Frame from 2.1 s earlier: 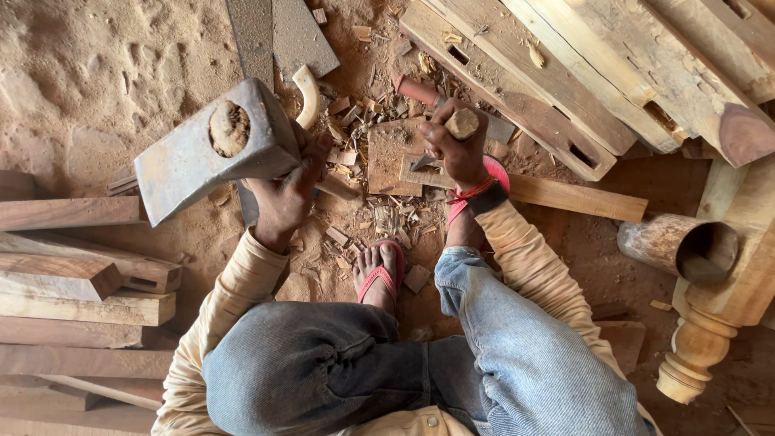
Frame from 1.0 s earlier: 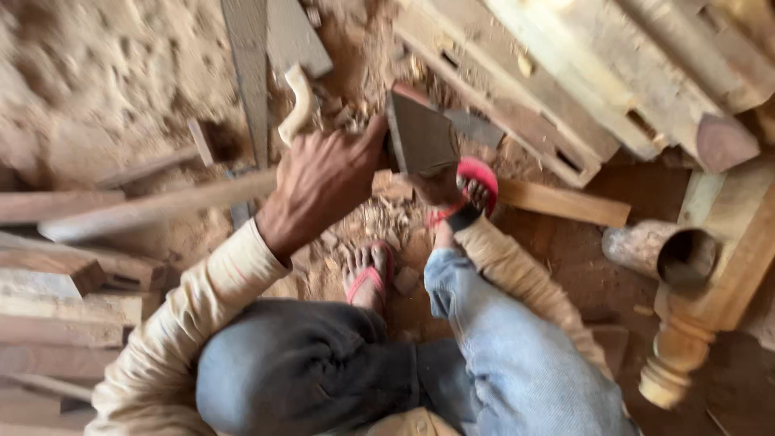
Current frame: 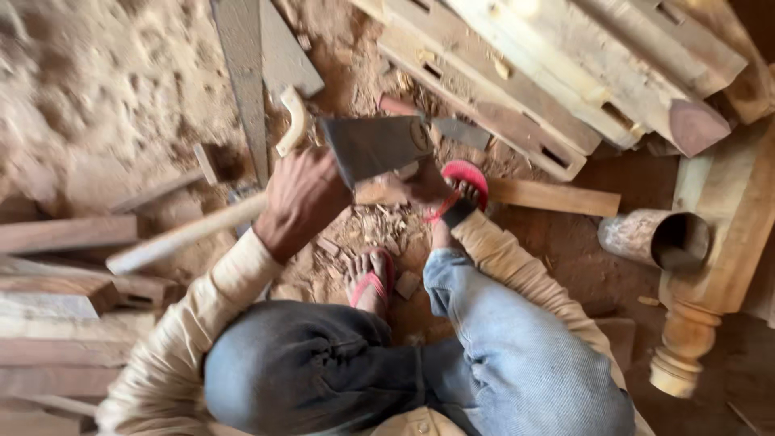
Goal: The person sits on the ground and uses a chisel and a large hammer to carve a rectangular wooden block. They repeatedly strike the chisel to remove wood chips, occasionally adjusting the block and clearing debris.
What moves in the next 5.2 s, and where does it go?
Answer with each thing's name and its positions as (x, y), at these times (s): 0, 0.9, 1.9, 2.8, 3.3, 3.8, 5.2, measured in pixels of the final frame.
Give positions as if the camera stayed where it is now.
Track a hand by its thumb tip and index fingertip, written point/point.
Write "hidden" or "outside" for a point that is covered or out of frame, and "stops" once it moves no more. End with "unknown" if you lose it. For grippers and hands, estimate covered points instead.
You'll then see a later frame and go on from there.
large steel-headed hammer (adze) with wooden handle: (363, 151) (116, 237) (300, 162) (239, 209) (217, 194) (227, 170) (220, 170)
chisel with round wooden handle: (407, 171) (393, 170) (450, 169) (462, 91) (422, 151) (474, 147) (400, 137)
rectangular wooden block with mortise slots: (505, 193) (505, 193) (505, 193) (505, 193) (505, 193) (497, 182) (487, 187)
left hand: (341, 174)/(340, 173) (278, 230)/(289, 222) (326, 180)/(330, 159) (323, 166)/(310, 141) (309, 155)/(307, 155) (305, 144)/(306, 141) (302, 137)/(308, 147)
right hand: (382, 174)/(385, 159) (369, 183)/(377, 173) (434, 195)/(430, 185) (455, 105)/(453, 85) (390, 154)/(401, 141) (415, 183)/(423, 164) (372, 141)/(385, 142)

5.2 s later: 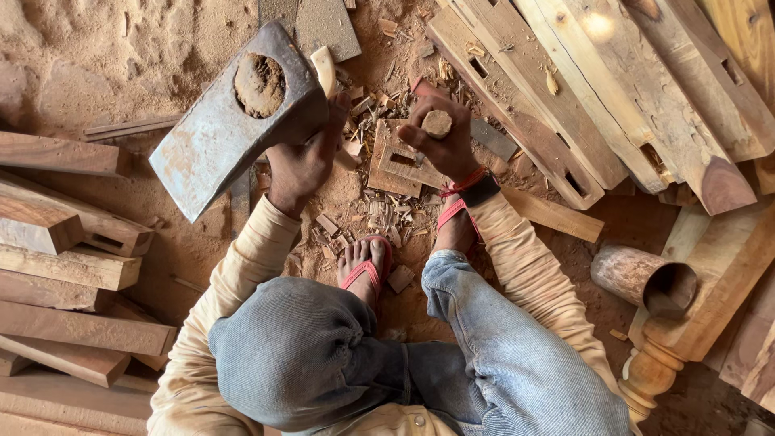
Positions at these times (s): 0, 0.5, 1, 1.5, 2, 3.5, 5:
large steel-headed hammer (adze) with wooden handle: (242, 121) (241, 120) (230, 113) (221, 120) (220, 146) (60, 229) (243, 159)
chisel with round wooden handle: (434, 128) (434, 124) (437, 123) (406, 186) (433, 157) (416, 156) (433, 170)
left hand: (341, 106)/(342, 118) (337, 104)/(341, 112) (331, 100)/(332, 106) (318, 101)/(321, 107) (335, 140)/(335, 132) (327, 184)/(330, 134) (329, 142)/(338, 128)
right hand: (404, 126)/(414, 130) (402, 124)/(418, 125) (406, 119)/(420, 120) (376, 193)/(393, 184) (395, 163)/(413, 160) (396, 165)/(405, 159) (392, 170)/(407, 167)

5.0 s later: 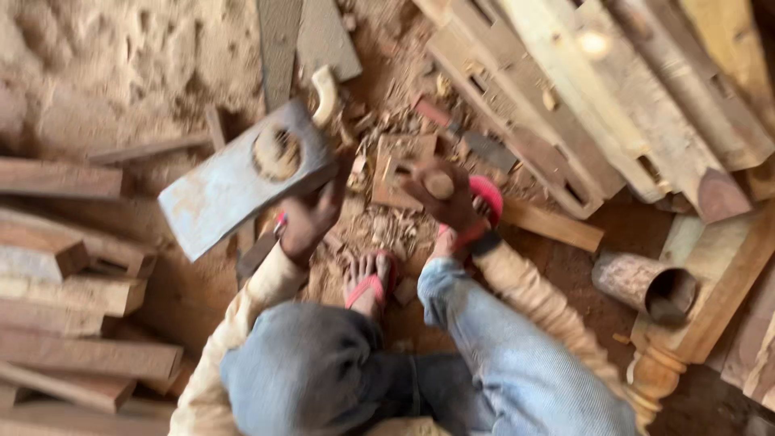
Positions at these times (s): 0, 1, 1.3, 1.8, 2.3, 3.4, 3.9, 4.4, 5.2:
large steel-headed hammer (adze) with wooden handle: (248, 178) (307, 206) (309, 196) (305, 190) (305, 186) (379, 166) (383, 141) (365, 145) (364, 134)
chisel with round wooden handle: (436, 184) (450, 130) (449, 132) (430, 137) (447, 133) hidden hidden (426, 167) (432, 167)
left hand: (333, 158)/(341, 145) (348, 181)/(362, 169) (350, 174)/(364, 162) (349, 173)/(362, 159) (350, 173)/(362, 158) (384, 207)/(380, 190) (373, 169)/(365, 176) (356, 177)/(364, 159) (371, 186)/(367, 165)
right hand: (396, 186)/(411, 182) (423, 116)/(434, 125) (417, 119)/(436, 130) (400, 133)/(414, 143) (424, 110)/(433, 125) (403, 170)/(413, 166) (397, 161)/(404, 148) (404, 168)/(413, 146) (405, 174)/(411, 135)

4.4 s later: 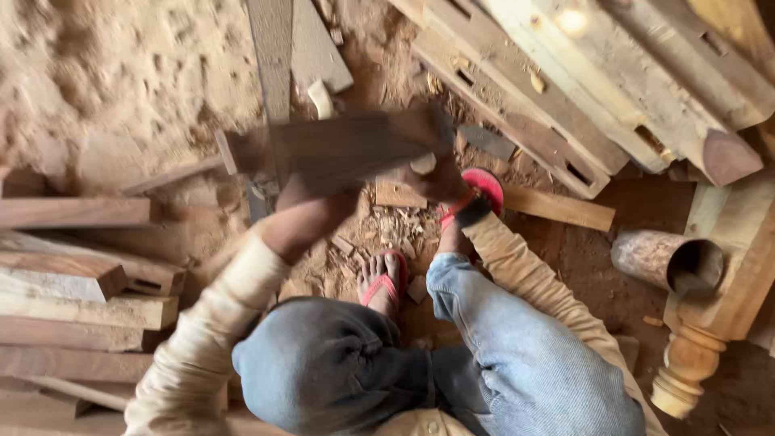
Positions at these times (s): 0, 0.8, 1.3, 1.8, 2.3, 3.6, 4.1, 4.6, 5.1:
large steel-headed hammer (adze) with wooden handle: (357, 148) (355, 138) (362, 143) (271, 152) (252, 165) (251, 154) (256, 153) (249, 155) (239, 153)
chisel with round wooden handle: (423, 163) (428, 163) (449, 167) (468, 171) (472, 156) (471, 151) (477, 148) (501, 150) (479, 155)
rectangular wooden block with mortise slots: (511, 199) (511, 199) (511, 199) (511, 199) (511, 199) (511, 199) (494, 183) (497, 176) (488, 190)
left hand: (351, 179)/(358, 161) (368, 186)/(362, 167) (372, 179)/(368, 163) (357, 169)/(359, 142) (349, 157)/(347, 150) (346, 144)/(341, 132) (343, 144)/(347, 138) (337, 144)/(328, 133) (325, 142)/(325, 136)
right hand: (401, 167)/(407, 144) (404, 172)/(404, 134) (387, 180)/(387, 155) (487, 155)/(488, 161) (463, 139)/(480, 131) (414, 178)/(411, 144) (435, 174)/(441, 151) (434, 168)/(450, 134) (423, 175)/(414, 145)

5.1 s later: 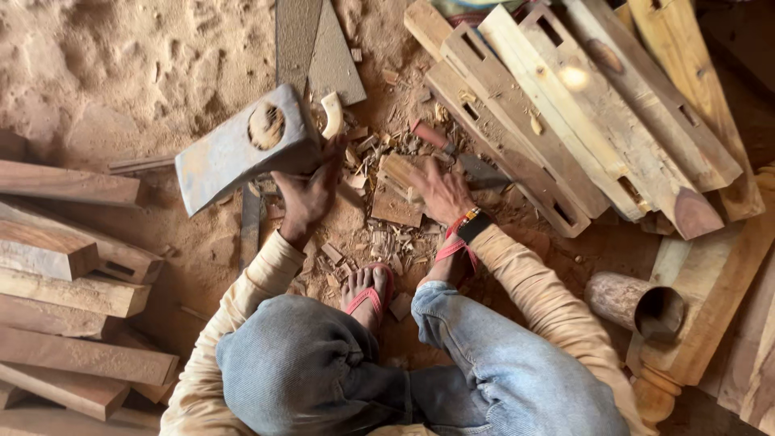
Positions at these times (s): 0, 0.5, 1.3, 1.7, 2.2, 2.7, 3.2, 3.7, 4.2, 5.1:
large steel-headed hammer (adze) with wooden handle: (251, 148) (232, 147) (237, 148) (228, 152) (232, 155) (236, 149) (241, 149) (249, 155) (273, 157) (292, 182)
chisel with round wooden handle: (472, 187) (471, 188) (470, 191) (489, 198) (489, 200) (495, 196) (484, 199) (481, 150) (449, 168) (436, 188)
rectangular wooden block with mortise slots: (478, 220) (472, 219) (487, 226) (486, 226) (486, 230) (495, 221) (496, 228) (501, 232) stops
left hand: (336, 151)/(337, 145) (314, 135)/(312, 149) (321, 137)/(318, 151) (314, 137)/(310, 152) (321, 144)/(315, 160) (323, 140)/(320, 155) (330, 141)/(328, 159) (340, 148)/(338, 152) (361, 164)/(357, 145) (373, 182)/(372, 172)
right hand: (416, 199)/(412, 168) (415, 188)/(414, 152) (423, 209)/(426, 189) (430, 224)/(438, 196) (428, 224)/(435, 191) (438, 198)/(444, 169) (429, 219)/(430, 183) (449, 152)/(470, 134) (432, 159)/(440, 154) (406, 185)/(417, 175)

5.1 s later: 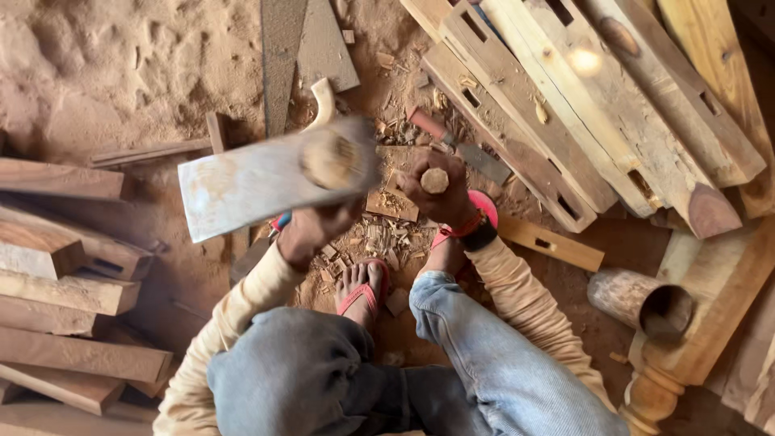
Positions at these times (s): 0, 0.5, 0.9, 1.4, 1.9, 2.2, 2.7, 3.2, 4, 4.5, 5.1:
large steel-headed hammer (adze) with wooden handle: (279, 178) (403, 165) (399, 164) (406, 162) (368, 168) (327, 172) (323, 160) (351, 154) (370, 160) (420, 133) (419, 171)
chisel with round wooden handle: (434, 182) hidden hidden hidden hidden (459, 162) (449, 163) (458, 134) hidden hidden hidden
left hand: (366, 178)/(364, 166) (389, 194)/(389, 189) (384, 195)/(381, 192) (394, 187)/(386, 192) (385, 208)/(392, 181) (385, 205)/(393, 175) (387, 190)/(385, 147) (405, 189)/(410, 155) (411, 202)/(412, 122) (420, 179)/(415, 165) (409, 174)/(409, 166)
right hand: (402, 178)/(413, 167) (415, 199)/(411, 182) (408, 188)/(413, 150) (414, 190)/(426, 150) (415, 168)/(425, 155) (432, 152)/(444, 157) (429, 151)/(437, 159) (435, 115)/(439, 125) (406, 160)/(407, 149) (426, 174)/(428, 153) (415, 197)/(421, 181)

